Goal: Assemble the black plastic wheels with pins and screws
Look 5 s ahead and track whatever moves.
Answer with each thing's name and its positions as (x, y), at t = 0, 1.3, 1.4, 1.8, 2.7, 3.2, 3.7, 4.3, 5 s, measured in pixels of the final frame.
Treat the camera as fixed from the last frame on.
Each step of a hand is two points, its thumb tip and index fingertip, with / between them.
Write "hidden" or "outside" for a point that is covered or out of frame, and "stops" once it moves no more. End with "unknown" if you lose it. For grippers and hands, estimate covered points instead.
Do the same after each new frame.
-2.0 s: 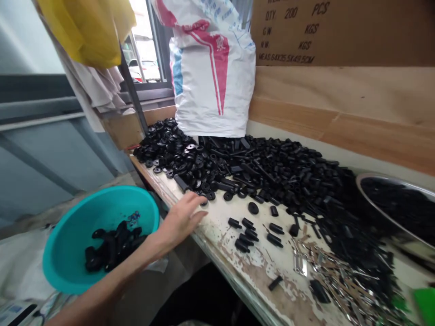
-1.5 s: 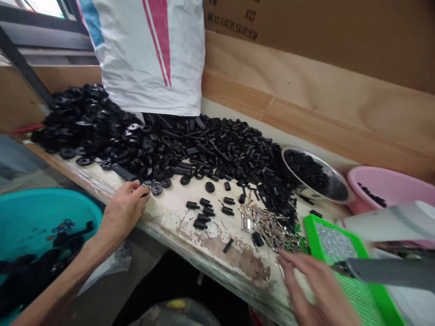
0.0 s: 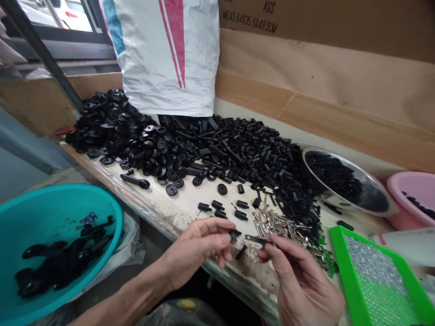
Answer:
black plastic wheel disc: (235, 235) (247, 255) (247, 253) (248, 256) (258, 270) (257, 258) (267, 247) (246, 240) (246, 247)
flat metal pin: (256, 239) hidden hidden hidden (266, 272) (264, 257) (259, 251) (256, 248) (252, 245)
black plastic cylinder with stem: (212, 227) (212, 227) (212, 227) (212, 227) (213, 232) (234, 246) (235, 241) (235, 245) (233, 261)
left hand: (232, 238)/(238, 227) (247, 241)/(251, 258) (246, 244)/(251, 258) (248, 251)/(257, 261) (208, 232)/(211, 236) (241, 254)/(242, 247) (243, 249)/(243, 236) (244, 250)/(243, 241) (239, 254)/(242, 262)
right hand: (269, 248)/(272, 239) (262, 266)/(253, 255) (261, 264)/(252, 255) (263, 265)/(254, 257) (269, 276)/(265, 270) (266, 259)/(264, 256) (274, 250)/(274, 246) (253, 242)/(251, 239) (253, 246)/(250, 244)

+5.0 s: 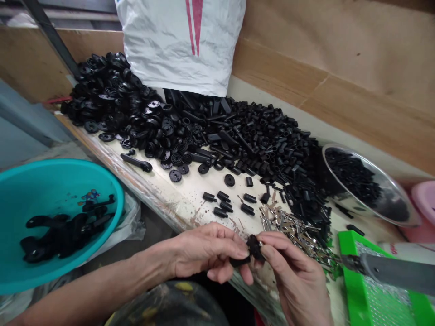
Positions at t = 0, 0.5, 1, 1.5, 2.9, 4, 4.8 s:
black plastic wheel disc: (255, 246) (256, 253) (262, 260) (267, 280) (256, 249) (256, 244) (258, 244)
flat metal pin: (261, 244) (262, 249) (272, 257) (280, 281) hidden hidden hidden
black plastic cylinder with stem: (239, 259) (239, 260) (252, 265) (255, 277) (246, 252) (248, 246) (249, 246)
left hand: (247, 254)/(251, 263) (245, 254)/(252, 263) (254, 262)/(260, 265) (258, 268)/(255, 271) (247, 261)/(248, 255) (248, 257)/(247, 250) (247, 255)/(250, 252)
right hand: (263, 246)/(259, 243) (263, 251)/(259, 246) (266, 268)/(264, 246) (277, 300)/(269, 275) (258, 258)/(254, 242) (254, 248)/(255, 243) (256, 247)/(257, 248)

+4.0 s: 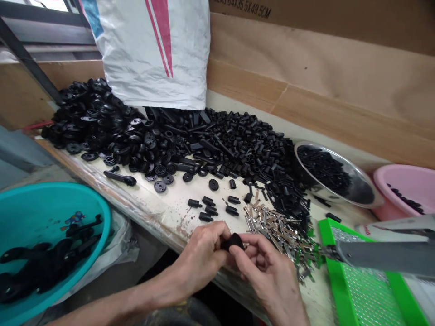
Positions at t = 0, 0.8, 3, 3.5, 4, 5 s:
black plastic wheel disc: (237, 243) (239, 242) hidden (321, 260) (294, 262) (266, 247)
black plastic cylinder with stem: (228, 244) (229, 245) hidden (303, 255) (281, 261) (260, 246)
black plastic arm with round head: hidden hidden (198, 155) (240, 264) (236, 259) (250, 247)
left hand: (230, 256)/(229, 249) (230, 254)/(232, 251) (199, 162)/(200, 161) (232, 263)/(256, 276) (235, 264)/(244, 245) (262, 259)/(260, 246)

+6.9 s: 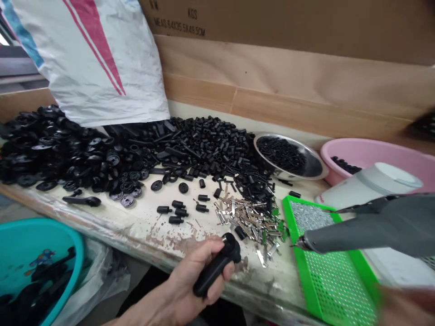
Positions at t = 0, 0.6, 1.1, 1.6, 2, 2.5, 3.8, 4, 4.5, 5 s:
black plastic arm with round head: (217, 265) (282, 282) (291, 283) (289, 282) (291, 282) (293, 281) (294, 281) (295, 281) stops
gray electric screwdriver: (374, 229) hidden outside outside hidden outside outside outside hidden outside
left hand: (223, 240)/(227, 250) (295, 266)/(286, 270) (304, 274)/(296, 280) (301, 273)/(293, 280) (299, 274)/(298, 282) (296, 275)/(296, 281) (303, 276)/(298, 281) (305, 276)/(300, 282) (302, 275)/(300, 285) (303, 277)/(304, 289)

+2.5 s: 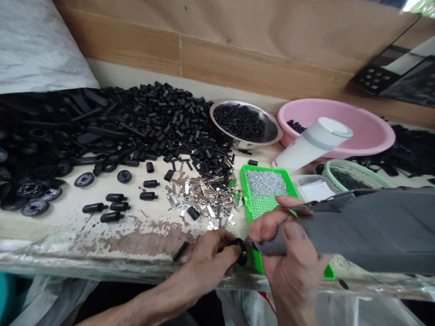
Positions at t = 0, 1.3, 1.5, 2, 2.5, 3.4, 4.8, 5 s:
right hand: (285, 219)/(282, 203) (312, 214)/(313, 204) (309, 214)/(310, 205) (344, 261)/(323, 226) (293, 244)/(292, 221) (297, 246)/(296, 226) unknown

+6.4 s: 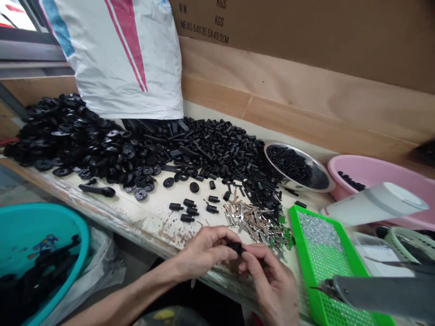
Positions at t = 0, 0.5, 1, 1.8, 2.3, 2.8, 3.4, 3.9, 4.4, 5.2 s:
small black plastic stem insert: (243, 250) (237, 251) (221, 242) (221, 254) (221, 254) (221, 254) (221, 254) hidden hidden hidden
black plastic cylinder sleeve: (235, 247) (231, 251) (213, 241) (214, 253) (214, 253) (214, 253) (214, 253) (214, 253) hidden hidden
black plastic wheel disc: hidden hidden hidden hidden hidden hidden (202, 215) (218, 227) (221, 235) (217, 236)
flat metal pin: hidden hidden hidden hidden hidden hidden (219, 213) (231, 226) (228, 230) (224, 237)
left hand: (238, 254)/(244, 247) (229, 251)/(240, 249) (210, 243)/(223, 241) (212, 238)/(222, 233) (158, 189)/(160, 187) (167, 188)/(172, 184) (198, 218)/(202, 208) (216, 228)/(219, 214) (219, 233)/(225, 221) (214, 238)/(225, 225)
right hand: (246, 253)/(241, 251) (236, 251)/(236, 264) (233, 237)/(225, 230) (256, 195)/(258, 192) (252, 209)/(248, 206) (243, 223)/(237, 212) (229, 214)/(229, 211) (239, 232)/(241, 230) (233, 244)/(226, 235) (228, 237)/(220, 232)

